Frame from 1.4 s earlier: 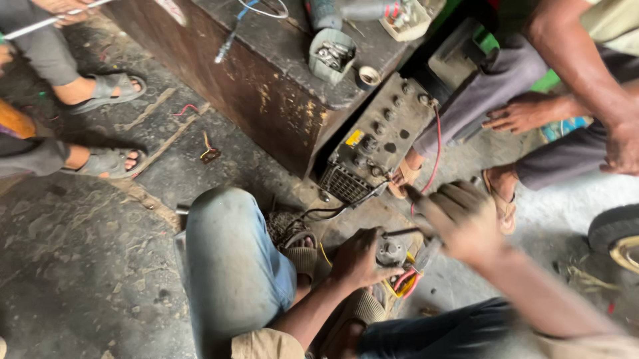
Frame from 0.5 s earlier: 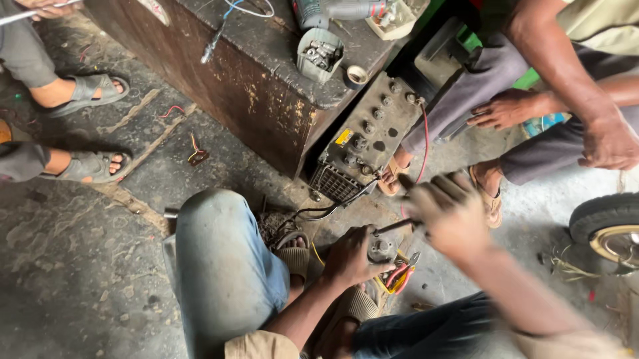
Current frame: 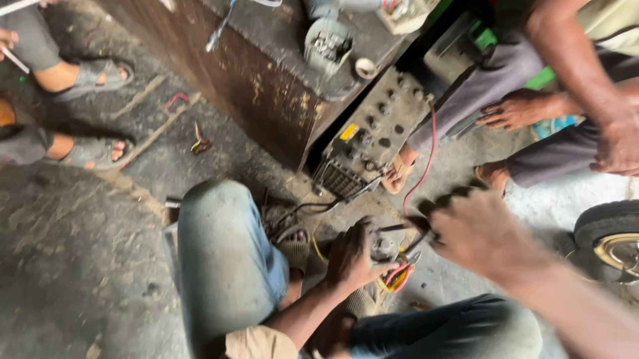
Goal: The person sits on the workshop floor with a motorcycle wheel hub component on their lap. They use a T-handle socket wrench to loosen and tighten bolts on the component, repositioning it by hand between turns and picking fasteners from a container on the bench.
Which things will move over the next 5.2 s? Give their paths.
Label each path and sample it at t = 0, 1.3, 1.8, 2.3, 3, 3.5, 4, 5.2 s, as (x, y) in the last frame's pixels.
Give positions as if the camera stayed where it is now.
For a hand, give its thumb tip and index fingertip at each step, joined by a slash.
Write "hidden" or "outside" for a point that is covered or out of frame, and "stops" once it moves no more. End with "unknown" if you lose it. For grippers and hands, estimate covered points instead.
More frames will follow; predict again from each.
metal T-handle socket wrench: (417, 227) (444, 221) (432, 242) (433, 216) (418, 232) (430, 224) (426, 230) (461, 257)
left hand: (398, 268)/(372, 221) (406, 268)/(392, 247) (401, 271)/(367, 214) (400, 265)/(371, 218) (401, 266)/(373, 225) (405, 265)/(375, 216) (404, 267)/(374, 218) (404, 257)/(403, 248)
right hand: (417, 235)/(414, 212) (417, 208)/(415, 202) (444, 233)/(401, 233) (425, 195)/(440, 187) (446, 179)/(422, 184) (434, 226)/(434, 210) (407, 249)/(420, 241) (489, 257)/(467, 253)

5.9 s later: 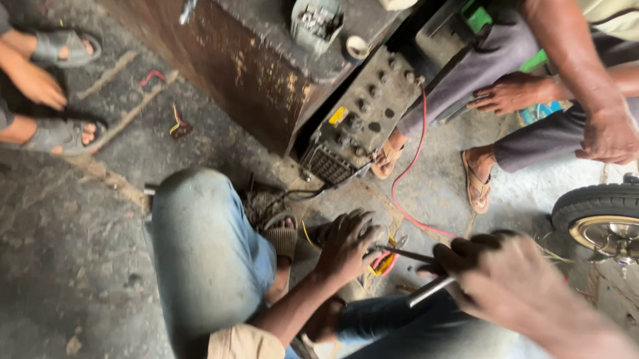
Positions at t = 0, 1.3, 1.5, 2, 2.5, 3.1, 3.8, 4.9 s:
metal T-handle socket wrench: (427, 260) (422, 244) (422, 249) (429, 250) (424, 248) (426, 246) (442, 260) (459, 267)
left hand: (382, 254)/(378, 228) (385, 252)/(385, 222) (388, 248)/(384, 212) (388, 250)/(390, 214) (385, 248)/(385, 233) (378, 250)/(377, 238) (376, 250)/(375, 241) (370, 242)/(375, 227)
right hand: (436, 277)/(441, 255) (423, 245)/(423, 224) (412, 267)/(399, 227) (432, 242)/(418, 227) (429, 215)/(414, 200) (460, 205)/(433, 220) (396, 239)/(392, 233) (391, 250)/(395, 249)

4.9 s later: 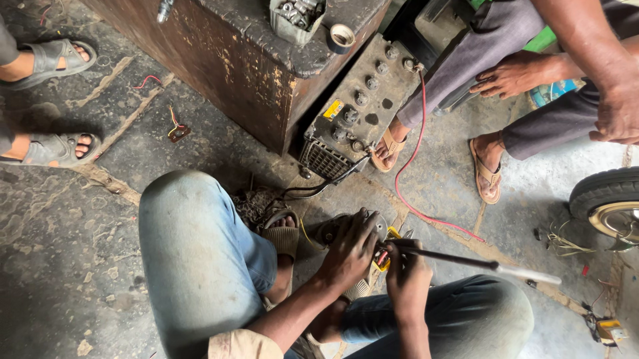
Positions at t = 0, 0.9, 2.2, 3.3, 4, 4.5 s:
metal T-handle socket wrench: (464, 261) (432, 245) (412, 240) (430, 235) (435, 248) (428, 253)
left hand: (371, 238)/(376, 222) (392, 257)/(396, 239) (391, 247)/(386, 219) (374, 255)/(365, 206) (379, 256)/(375, 207) (379, 251)/(373, 207)
right hand: (393, 246)/(397, 245) (458, 220)/(430, 249) (395, 240)/(402, 225) (442, 256)/(423, 231) (463, 236)/(430, 239) (457, 231)/(429, 244)

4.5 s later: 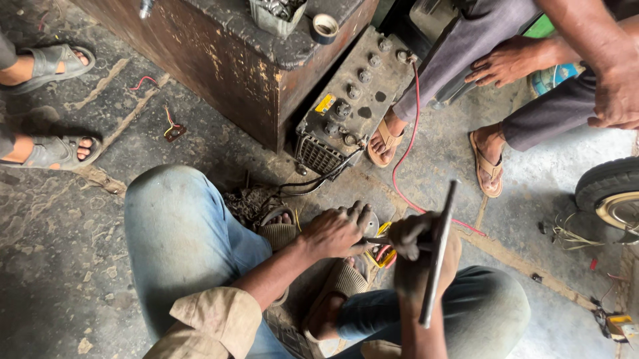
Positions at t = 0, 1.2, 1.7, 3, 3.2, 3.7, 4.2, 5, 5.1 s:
metal T-handle socket wrench: (419, 245) (418, 231) (430, 233) (465, 229) (443, 210) (413, 204) (408, 202) (450, 180) (438, 169)
left hand: (375, 247)/(368, 202) (371, 247)/(364, 203) (377, 239)/(369, 200) (368, 244)/(367, 234) (370, 244)/(365, 233) (372, 244)/(376, 233) (364, 242)/(360, 239) (346, 180)/(343, 189) (360, 199)/(355, 186)
right hand: (447, 222)/(420, 237) (416, 251)/(435, 220) (464, 232)/(436, 228) (428, 224)/(417, 248) (410, 217)/(401, 241) (380, 215)/(375, 212) (375, 215)/(365, 222) (413, 188)/(398, 206) (403, 180)/(389, 197)

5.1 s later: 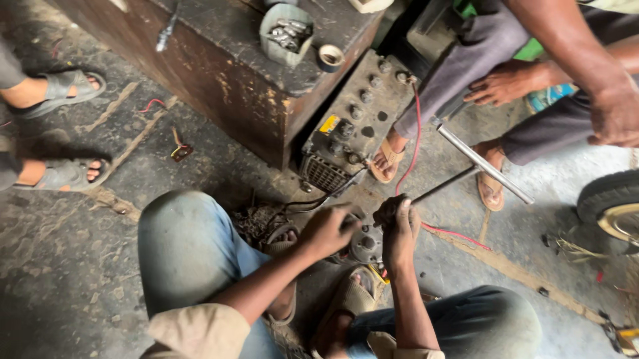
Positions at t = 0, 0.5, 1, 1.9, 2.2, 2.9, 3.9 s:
metal T-handle socket wrench: (441, 186) (414, 200) (410, 205) (392, 224) (402, 216) (402, 212) (400, 208)
left hand: (365, 216)/(360, 203) (369, 238)/(365, 228) (367, 240)/(359, 231) (369, 240)/(361, 227) (371, 239)/(361, 231) (367, 238)/(362, 228) (373, 229)/(370, 217)
right hand: (408, 198)/(394, 214) (420, 212)/(395, 204) (459, 185)/(427, 191) (392, 203)/(385, 199) (440, 211)/(418, 201) (433, 197)/(407, 205) (424, 200)/(403, 196)

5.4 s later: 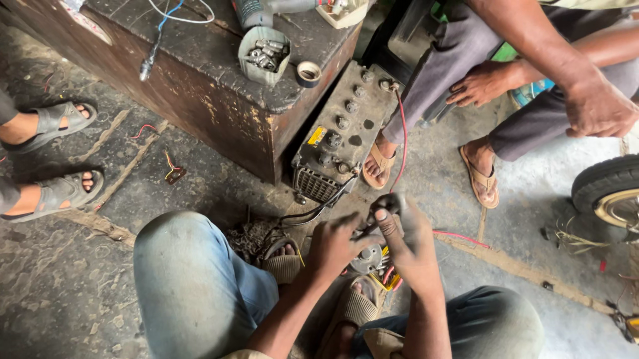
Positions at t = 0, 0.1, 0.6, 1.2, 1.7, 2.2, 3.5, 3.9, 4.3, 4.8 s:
metal T-handle socket wrench: (384, 219) (391, 218) (385, 214) (393, 221) (379, 220) (376, 221) (377, 218) (385, 213) (379, 209) (399, 204)
left hand: (376, 238)/(369, 220) (377, 239)/(371, 218) (368, 237)/(359, 219) (366, 241)/(372, 222) (370, 238)/(369, 224) (368, 237)/(365, 225) (368, 237)/(364, 225) (365, 238)/(366, 225) (361, 239)/(359, 227) (360, 240)/(365, 223)

